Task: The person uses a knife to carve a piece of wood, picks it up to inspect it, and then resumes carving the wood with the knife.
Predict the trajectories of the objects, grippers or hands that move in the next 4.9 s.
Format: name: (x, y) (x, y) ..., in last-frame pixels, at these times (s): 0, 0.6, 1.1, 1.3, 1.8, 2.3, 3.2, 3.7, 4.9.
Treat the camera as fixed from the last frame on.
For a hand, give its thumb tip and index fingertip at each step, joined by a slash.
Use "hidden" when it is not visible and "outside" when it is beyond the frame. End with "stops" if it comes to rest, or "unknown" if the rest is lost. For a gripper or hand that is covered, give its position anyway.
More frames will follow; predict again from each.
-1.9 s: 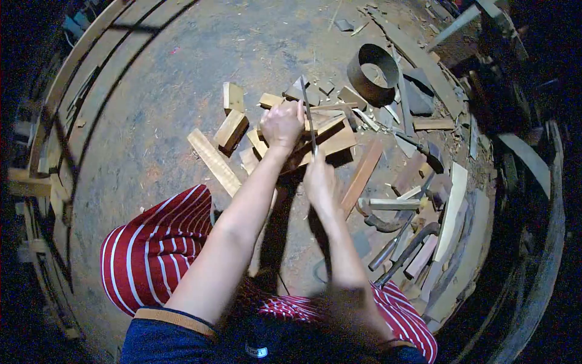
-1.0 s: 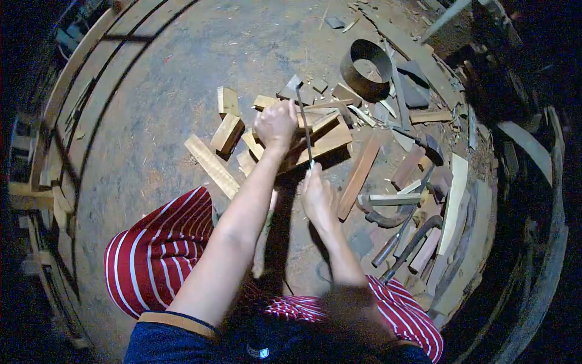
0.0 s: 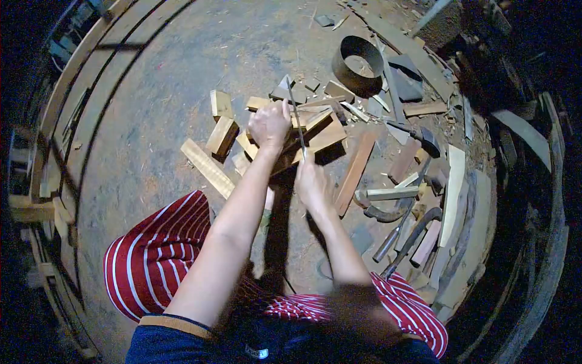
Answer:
hand saw with a thin metal blade: (298, 123) (293, 100) (295, 108) (301, 129) (301, 130) (301, 132) (301, 132) (302, 134) (296, 102)
right hand: (302, 159)/(308, 159) (299, 134)/(305, 134) (302, 144)/(308, 144) (304, 165)/(308, 163) (306, 166)/(309, 165) (306, 170)/(310, 175) (304, 168)/(308, 172) (304, 172)/(307, 174) (301, 136)/(306, 140)

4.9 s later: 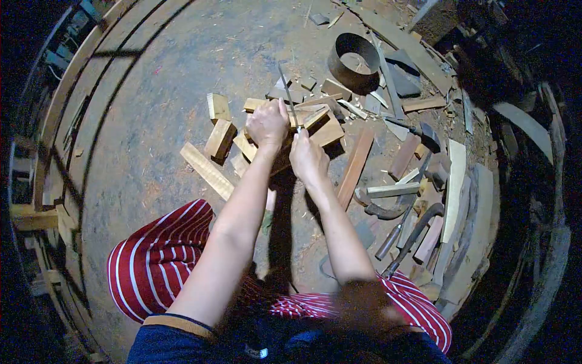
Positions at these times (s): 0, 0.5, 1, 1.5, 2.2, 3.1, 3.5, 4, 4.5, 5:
hand saw with a thin metal blade: (291, 102) (292, 103) (295, 112) (295, 116) (296, 116) (295, 110) (301, 134) (300, 132) (300, 129) (297, 118)
right hand: (298, 136)/(303, 139) (299, 140)/(305, 143) (299, 147)/(305, 150) (300, 154)/(304, 157) (302, 150)/(307, 152) (299, 145)/(305, 149) (305, 170)/(310, 170) (302, 171)/(307, 169) (303, 165)/(307, 166) (303, 153)/(308, 156)

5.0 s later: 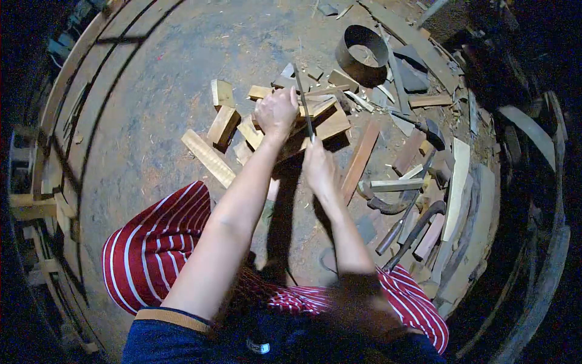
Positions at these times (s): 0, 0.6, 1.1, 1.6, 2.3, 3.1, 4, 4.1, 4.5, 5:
hand saw with a thin metal blade: (305, 106) (300, 90) (302, 90) (304, 93) (307, 115) (306, 104) (305, 98) (309, 118) (307, 107) (308, 116)
right hand: (309, 143)/(313, 146) (305, 127)/(310, 127) (306, 126)/(311, 129) (306, 130)/(312, 133) (309, 155)/(312, 157) (307, 142)/(312, 144) (307, 136)/(313, 138) (310, 158)/(313, 161) (310, 144)/(315, 146) (310, 155)/(314, 157)

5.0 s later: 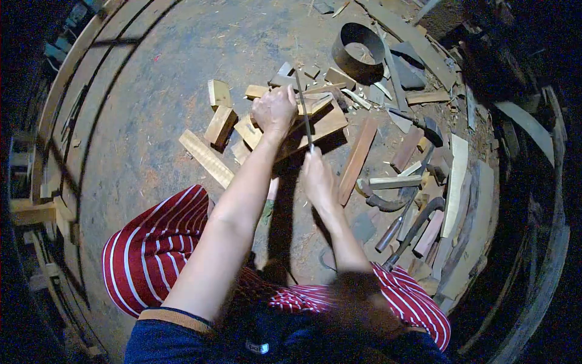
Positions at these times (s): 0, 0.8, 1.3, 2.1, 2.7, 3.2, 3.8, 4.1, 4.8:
hand saw with a thin metal blade: (306, 115) (302, 94) (303, 99) (302, 94) (303, 98) (304, 101) (307, 120) (307, 111) (308, 118)
right hand: (308, 153)/(311, 155) (305, 129)/(310, 132) (307, 136)/(312, 138) (306, 131)/(311, 134) (307, 134)/(312, 137) (306, 138)/(311, 141) (307, 159)/(313, 160) (311, 150)/(316, 153) (311, 158)/(315, 157)

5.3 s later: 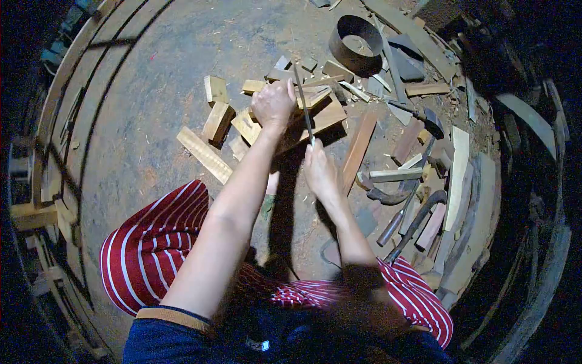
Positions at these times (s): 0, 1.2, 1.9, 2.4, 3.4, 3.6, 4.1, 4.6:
hand saw with a thin metal blade: (305, 107) (302, 94) (304, 102) (302, 94) (301, 87) (305, 105) (305, 108) (306, 102)
right hand: (310, 147)/(314, 149) (305, 132)/(310, 133) (306, 143)/(310, 143) (306, 132)/(310, 134) (304, 123)/(309, 126) (305, 145)/(309, 145) (305, 150)/(310, 151) (304, 140)/(309, 141)

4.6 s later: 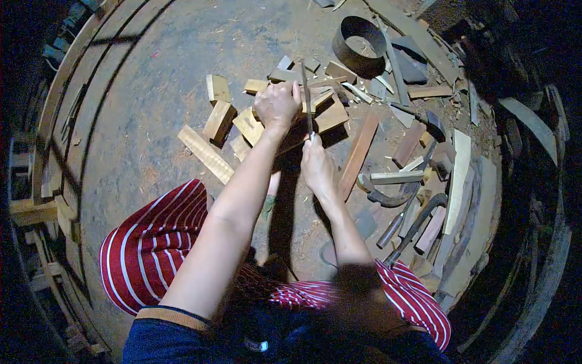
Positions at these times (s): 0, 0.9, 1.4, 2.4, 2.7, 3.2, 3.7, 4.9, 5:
hand saw with a thin metal blade: (308, 103) (307, 102) (308, 109) (311, 112) (307, 90) (293, 88) (295, 91) (298, 108) (299, 108)
thin brown wooden strip: (311, 86) (311, 85) (311, 85) (309, 87) (312, 85) (299, 90) (303, 86) stops
left hand: (295, 82)/(287, 90) (294, 81)/(285, 91) (295, 83)/(285, 93) (295, 83)/(285, 92) (296, 83)/(287, 93) (284, 78)/(276, 89) stops
right hand: (306, 141)/(311, 142) (307, 140)/(312, 141) (308, 149)/(312, 149) (316, 154)/(320, 156) (311, 125)/(315, 128) (299, 124)/(305, 127) (301, 124)/(305, 129) (301, 144)/(306, 145) (303, 145)/(308, 147)

